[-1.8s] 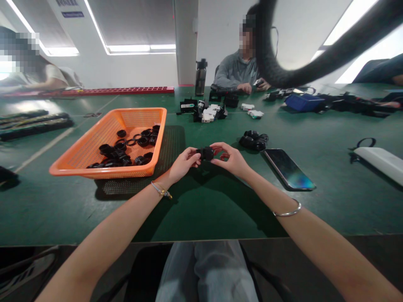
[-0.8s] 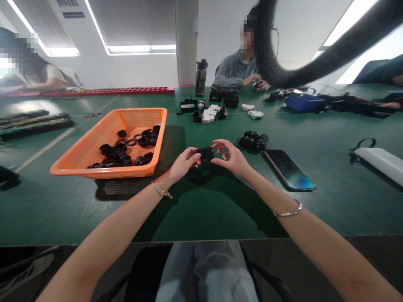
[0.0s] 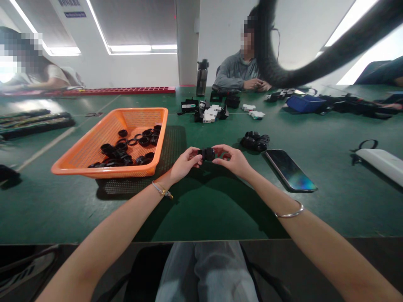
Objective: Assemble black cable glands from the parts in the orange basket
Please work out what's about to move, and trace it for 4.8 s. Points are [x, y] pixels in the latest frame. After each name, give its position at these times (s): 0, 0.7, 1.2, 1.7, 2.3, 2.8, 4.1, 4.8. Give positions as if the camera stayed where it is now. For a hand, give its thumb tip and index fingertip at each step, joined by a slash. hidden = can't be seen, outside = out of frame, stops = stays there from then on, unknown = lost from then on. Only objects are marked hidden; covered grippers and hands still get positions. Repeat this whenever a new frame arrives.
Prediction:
left hand: [204, 157]/[201, 154] [203, 156]/[201, 157] [204, 161]/[203, 157] [204, 160]/[204, 155] [206, 167]/[203, 155] [204, 160]/[204, 162] [206, 166]/[204, 154] [208, 158]/[205, 162]

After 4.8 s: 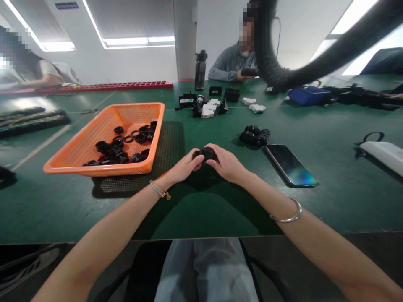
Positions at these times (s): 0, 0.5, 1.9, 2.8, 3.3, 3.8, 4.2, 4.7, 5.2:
black cable gland: [205, 154] [204, 155] [205, 155] [249, 144] [256, 145] stops
black cable gland: [140, 156] [140, 156] [140, 156] [140, 156] [140, 156] [140, 156] [142, 151] [144, 121] [204, 153]
left hand: [206, 154]/[203, 158] [203, 162]/[203, 153] stops
right hand: [204, 161]/[202, 151] [205, 159]/[203, 154] [206, 156]/[201, 152] [246, 148]/[251, 141] [225, 148]/[227, 142] [218, 155]/[218, 150] [218, 155]/[217, 151] [213, 153]/[212, 151] [207, 155]/[202, 147]

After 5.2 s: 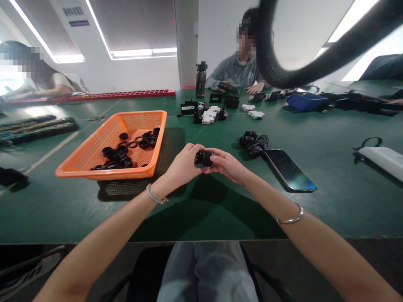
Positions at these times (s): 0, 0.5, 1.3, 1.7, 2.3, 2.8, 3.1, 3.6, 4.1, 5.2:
left hand: [204, 169]/[205, 153] [197, 168]/[200, 149] [205, 169]/[194, 158] [200, 168]/[201, 155] stops
right hand: [207, 160]/[203, 152] [208, 159]/[208, 152] [206, 168]/[201, 153] stops

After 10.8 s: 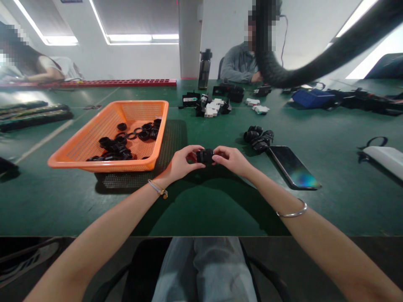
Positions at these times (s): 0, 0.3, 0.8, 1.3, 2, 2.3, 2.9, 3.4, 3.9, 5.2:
right hand: [210, 158]/[212, 160] [210, 155]/[215, 165] [213, 157]/[212, 148] [211, 161]/[208, 149] [210, 158]/[208, 149] [209, 156]/[206, 150] [211, 162]/[210, 144] [210, 163]/[209, 151] [210, 161]/[208, 152] [208, 162]/[205, 152]

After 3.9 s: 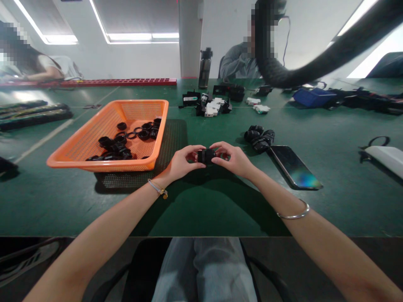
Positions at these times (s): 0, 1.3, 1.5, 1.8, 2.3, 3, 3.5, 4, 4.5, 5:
left hand: [205, 167]/[205, 150] [206, 165]/[204, 150] [205, 166]/[205, 150] [205, 164]/[207, 150] [203, 157]/[203, 150] [206, 167]/[203, 154] [206, 168]/[205, 153] [204, 162]/[203, 152] [203, 160]/[203, 154] [204, 166]/[204, 153]

